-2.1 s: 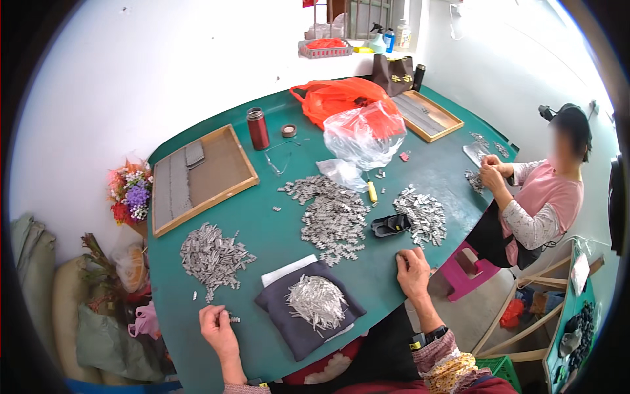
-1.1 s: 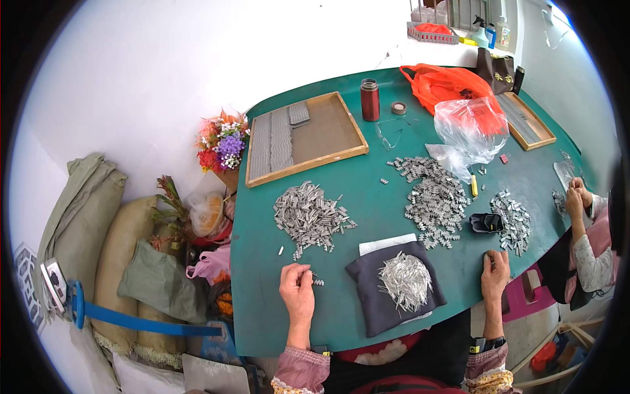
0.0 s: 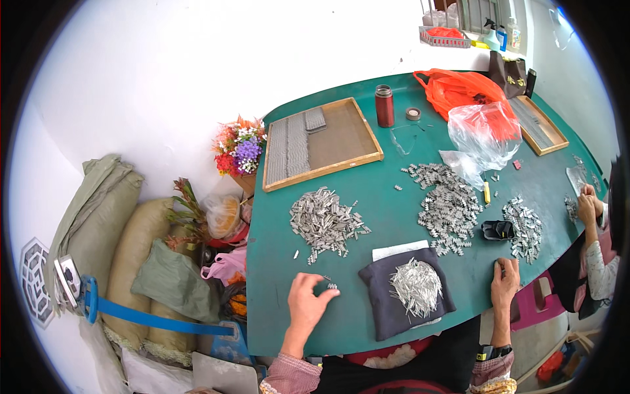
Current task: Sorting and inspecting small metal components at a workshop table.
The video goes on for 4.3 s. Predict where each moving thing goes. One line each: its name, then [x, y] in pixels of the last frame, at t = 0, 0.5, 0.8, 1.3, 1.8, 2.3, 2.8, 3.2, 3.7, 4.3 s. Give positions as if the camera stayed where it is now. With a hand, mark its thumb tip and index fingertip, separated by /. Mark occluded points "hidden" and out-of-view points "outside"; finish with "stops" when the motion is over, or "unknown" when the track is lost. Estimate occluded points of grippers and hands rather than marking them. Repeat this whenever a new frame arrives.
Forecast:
small notched metal link: [332, 287] [302, 256] hidden hidden hidden hidden hidden hidden hidden hidden
left hand: [333, 288]/[322, 280] [307, 260]/[297, 257] [322, 251]/[309, 241] [347, 248]/[337, 227] [325, 255]/[291, 246] [368, 283]/[348, 262] [367, 341]/[361, 330] [325, 352]/[315, 343] [305, 360]/[300, 353] [300, 358]/[299, 353]

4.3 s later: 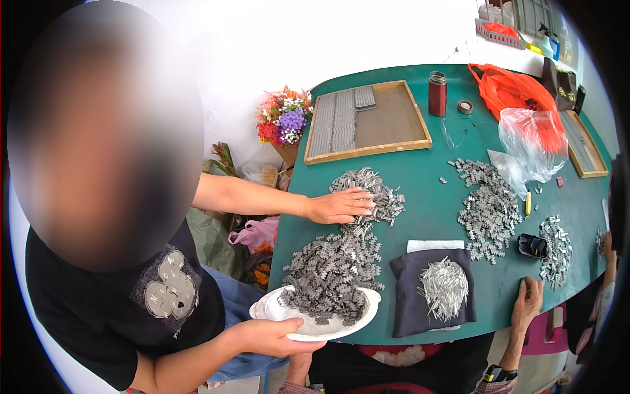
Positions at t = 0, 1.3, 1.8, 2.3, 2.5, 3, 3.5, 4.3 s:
left hand: [311, 338]/[312, 332] [337, 307]/[335, 302] [289, 301]/[282, 294] [288, 298]/[280, 293] [281, 299]/[275, 294] [291, 287]/[278, 278] [298, 281]/[291, 268] [336, 262]/[336, 258]

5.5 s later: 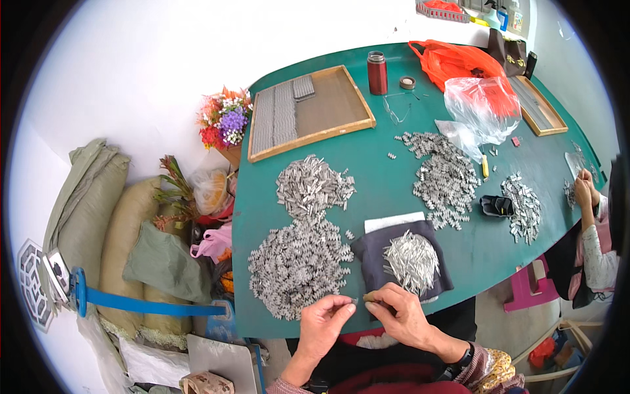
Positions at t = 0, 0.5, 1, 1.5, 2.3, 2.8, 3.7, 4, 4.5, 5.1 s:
small metal link piece: [353, 300] [366, 328] [349, 324] [342, 321] [332, 316] [322, 313] [351, 310] [350, 311] [351, 309] [357, 308]
left hand: [351, 306]/[350, 301] [364, 331]/[365, 329] [346, 326]/[347, 322] [346, 310]/[344, 308] [334, 321]/[331, 314] [324, 317]/[323, 312] [342, 312]/[343, 307] [344, 312]/[343, 308] [347, 312]/[346, 309] [351, 309]/[352, 307]
right hand: [372, 308]/[370, 300] [374, 330]/[374, 325] [364, 329]/[365, 325] [365, 308]/[365, 312] [347, 305]/[350, 303] [342, 293]/[345, 293] [361, 306]/[357, 311] [356, 311]/[355, 315] [356, 308]/[355, 310] [365, 307]/[360, 307]

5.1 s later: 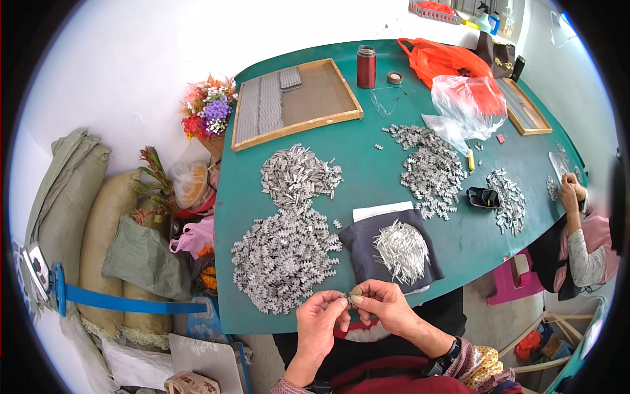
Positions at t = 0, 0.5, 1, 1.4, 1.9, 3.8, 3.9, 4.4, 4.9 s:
small metal link piece: [348, 298] [346, 297] [347, 297] [350, 297] [349, 302] [357, 306] [358, 306] [377, 288] [386, 282]
left hand: [342, 300]/[343, 297] [335, 299]/[336, 297] [341, 302]/[340, 297] [343, 302]/[344, 297] [342, 303]/[343, 302] [356, 309]/[356, 304] [356, 308]/[356, 304] [376, 291]/[376, 287] [385, 283]/[385, 280]
right hand: [356, 297]/[350, 298] [357, 299]/[355, 294] [357, 301]/[355, 296] [356, 298]/[354, 299] [357, 304]/[357, 303] [386, 256]/[388, 253] [387, 255]/[389, 252] [401, 247]/[397, 246] [394, 268]/[393, 264]

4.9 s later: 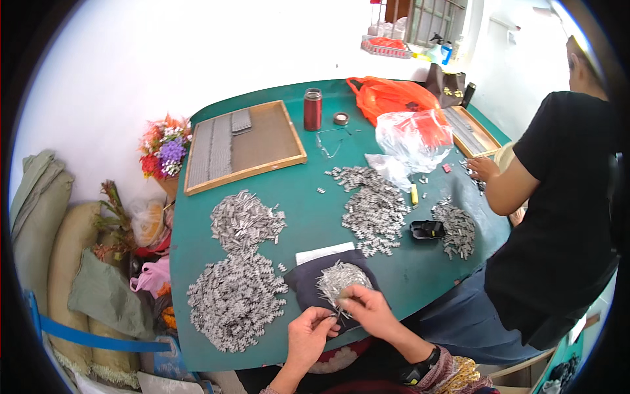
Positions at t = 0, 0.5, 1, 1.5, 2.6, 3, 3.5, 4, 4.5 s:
small metal link piece: [336, 316] [334, 315] [334, 319] [332, 322] [318, 324] hidden hidden hidden hidden
left hand: [334, 318]/[335, 315] [333, 319]/[334, 316] [333, 323]/[334, 319] [332, 325]/[332, 324] [316, 326]/[317, 322] [271, 342]/[274, 339] [270, 342]/[270, 337] stops
right hand: [341, 303]/[340, 300] [340, 309]/[339, 307] [340, 314]/[338, 312] [338, 320]/[336, 317] [334, 312]/[330, 306] [344, 270]/[343, 263] [433, 248]/[437, 235] [430, 247]/[427, 229] [442, 245]/[450, 223]

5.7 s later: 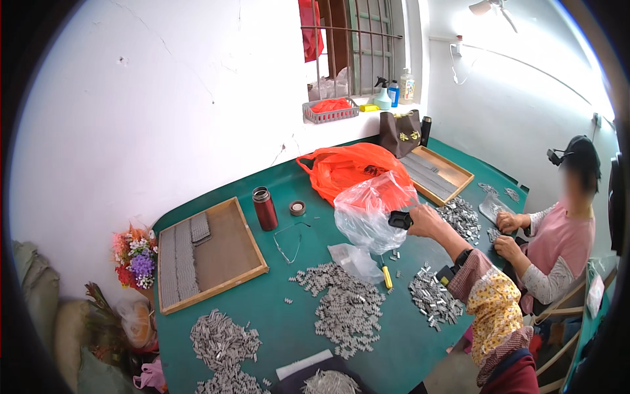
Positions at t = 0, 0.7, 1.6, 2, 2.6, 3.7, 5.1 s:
black glasses case: [401, 220] [370, 218] [364, 219] hidden hidden hidden hidden
large clear plastic bag: [374, 212] [374, 212] [359, 208] [354, 193] stops
thin-framed eyeglasses: [289, 243] [289, 243] [289, 243] [289, 243] [289, 243] [257, 289] hidden
right hand: [410, 233]/[415, 221] [379, 227]/[378, 219] [371, 236]/[371, 215] [363, 213]/[362, 199] [383, 214]/[374, 200] [270, 299]/[275, 301] outside

